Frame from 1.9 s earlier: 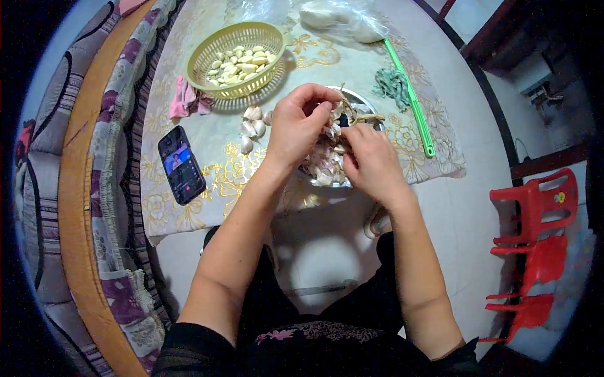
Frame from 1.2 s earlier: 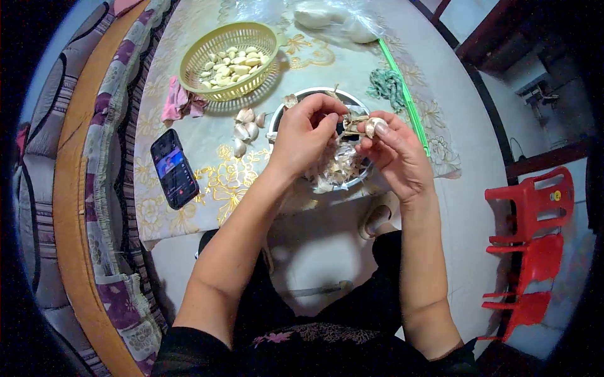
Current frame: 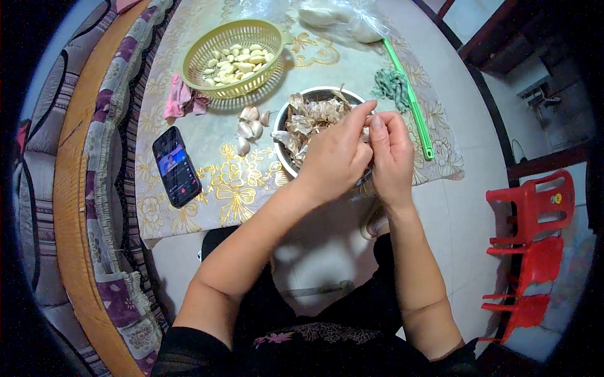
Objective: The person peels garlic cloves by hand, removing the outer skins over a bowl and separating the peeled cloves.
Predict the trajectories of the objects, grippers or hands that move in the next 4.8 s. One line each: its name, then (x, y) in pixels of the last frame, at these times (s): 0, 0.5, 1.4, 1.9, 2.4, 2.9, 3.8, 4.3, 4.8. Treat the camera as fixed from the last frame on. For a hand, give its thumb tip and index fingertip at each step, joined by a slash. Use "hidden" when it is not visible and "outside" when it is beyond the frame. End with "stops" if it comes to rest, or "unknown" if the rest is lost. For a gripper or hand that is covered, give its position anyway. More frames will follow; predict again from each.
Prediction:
garlic clove: (366, 131) (364, 137) (376, 139) (374, 134) (362, 131) (364, 138) (367, 119) (382, 118) (372, 123)
left hand: (359, 141)/(369, 104) (362, 147)/(368, 111) (358, 147)/(376, 117) (365, 136)/(371, 118) (348, 124)/(352, 106) (355, 130)/(364, 111) (340, 120)/(343, 98) (352, 119)/(356, 110) (362, 126)/(363, 110)
right hand: (374, 119)/(368, 126) (373, 120)/(362, 132) (389, 121)/(374, 128) (389, 117)/(374, 126) (361, 140)/(365, 127) (360, 151)/(364, 137) (369, 124)/(363, 117) (382, 127)/(379, 115) (371, 132)/(380, 116)

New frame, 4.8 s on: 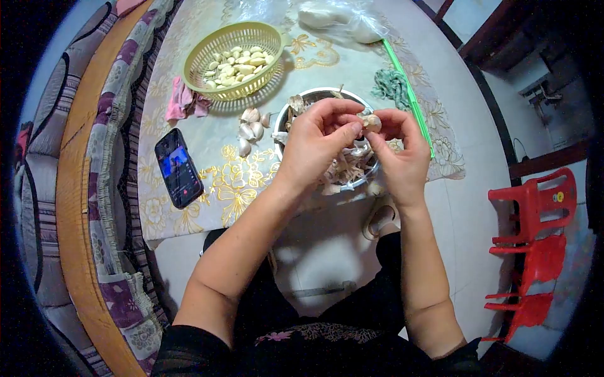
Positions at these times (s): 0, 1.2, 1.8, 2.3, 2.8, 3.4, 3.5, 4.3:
garlic clove: (371, 123) (372, 120) (399, 114) (365, 120) (363, 128) (381, 120) (376, 122) (362, 129)
left hand: (361, 125)/(361, 110) (346, 125)/(348, 108) (339, 112)/(345, 105) (355, 123)/(359, 104) (353, 127)/(362, 97) (348, 124)/(356, 106) (350, 122)/(356, 106) (352, 127)/(360, 97)
right hand: (370, 132)/(378, 116) (368, 127)/(367, 114) (397, 116)/(392, 109) (365, 129)/(366, 113) (364, 135)/(364, 124) (383, 124)/(383, 114) (377, 126)/(377, 116) (360, 137)/(366, 125)

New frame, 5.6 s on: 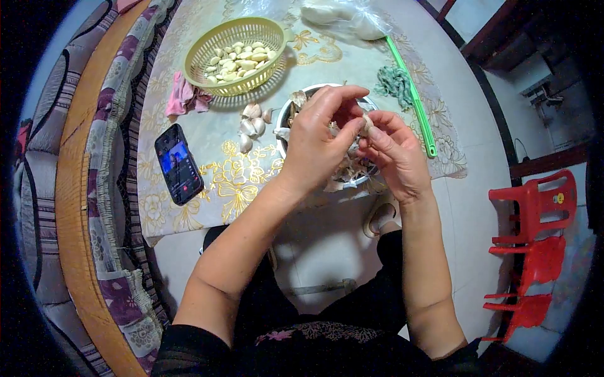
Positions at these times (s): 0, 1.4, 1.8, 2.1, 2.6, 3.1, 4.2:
garlic clove: (365, 125) (368, 123) (366, 128) (360, 130) (386, 119) (377, 118) (376, 120)
left hand: (360, 121)/(363, 96) (362, 123)/(369, 94) (360, 128)/(373, 96) (357, 121)/(365, 85) (363, 126)/(372, 89) (360, 127)/(373, 101) (351, 113)/(358, 101)
right hand: (374, 127)/(367, 117) (369, 132)/(370, 111) (364, 140)/(366, 120) (361, 134)/(359, 121) (397, 116)/(385, 110) (388, 117)/(374, 107) (370, 125)/(371, 114)

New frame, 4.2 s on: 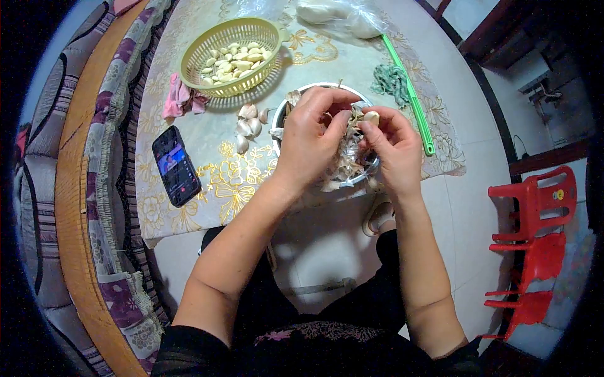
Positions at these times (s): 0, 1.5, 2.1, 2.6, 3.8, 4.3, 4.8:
garlic clove: (371, 119) (387, 113) (366, 126) (371, 141) (369, 121) (368, 121) (377, 121)
left hand: (345, 112)/(353, 100) (345, 113)/(353, 90) (360, 125)/(365, 94) (365, 138)/(374, 99) (361, 129)/(368, 103) (362, 127)/(367, 101) (350, 119)/(359, 96)
right hand: (365, 124)/(366, 112) (395, 114)/(384, 105) (377, 121)/(365, 111) (381, 130)/(363, 126) (379, 120)/(367, 110) (379, 121)/(368, 113) (387, 119)/(376, 114)

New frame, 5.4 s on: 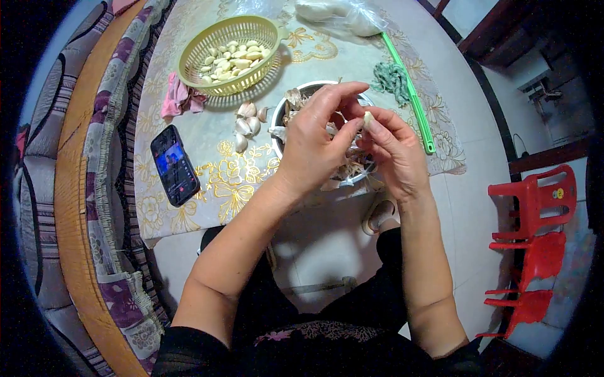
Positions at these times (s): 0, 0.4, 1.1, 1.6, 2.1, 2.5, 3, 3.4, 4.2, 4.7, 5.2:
garlic clove: (367, 121) (366, 126) (372, 123) (367, 123) (363, 133) (357, 134) (353, 125) (353, 122) (349, 122) (366, 119) (363, 120)
left hand: (360, 121)/(364, 89) (357, 123)/(366, 89) (331, 110)/(348, 95) (365, 128)/(371, 105) (357, 112)/(372, 99) (351, 109)/(371, 103) (349, 103)/(361, 99) (346, 105)/(354, 91) (347, 110)/(353, 95) (335, 98)/(350, 99) (358, 119)/(358, 97)
right hand: (372, 120)/(365, 111) (371, 127)/(362, 118) (383, 119)/(377, 112) (379, 117)/(372, 120) (372, 117)/(370, 132) (370, 123)/(368, 129) (356, 123)/(363, 119) (360, 119)/(361, 115) (355, 125)/(349, 116) (380, 115)/(362, 108) (377, 116)/(361, 108)

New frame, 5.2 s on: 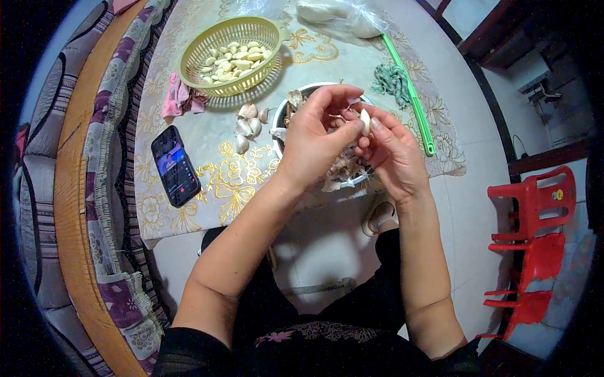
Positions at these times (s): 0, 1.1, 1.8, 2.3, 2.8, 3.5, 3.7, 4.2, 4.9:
garlic clove: (364, 123) (362, 126) (359, 128) (366, 124) (368, 122) (378, 114) (404, 99) hidden hidden
left hand: (360, 121)/(360, 99) (354, 118)/(353, 88) (352, 117)/(355, 86) (353, 118)/(352, 84) (361, 126)/(365, 92) (337, 117)/(347, 111) (344, 120)/(347, 109) (269, 100)/(249, 62) (257, 116)/(251, 83)
right hand: (378, 119)/(362, 110) (371, 125)/(359, 111) (369, 124)/(353, 116) (377, 120)/(360, 111) (382, 119)/(364, 110) (390, 115)/(375, 103) (416, 102)/(403, 88) (248, 42)/(256, 36) (253, 107)/(252, 96)

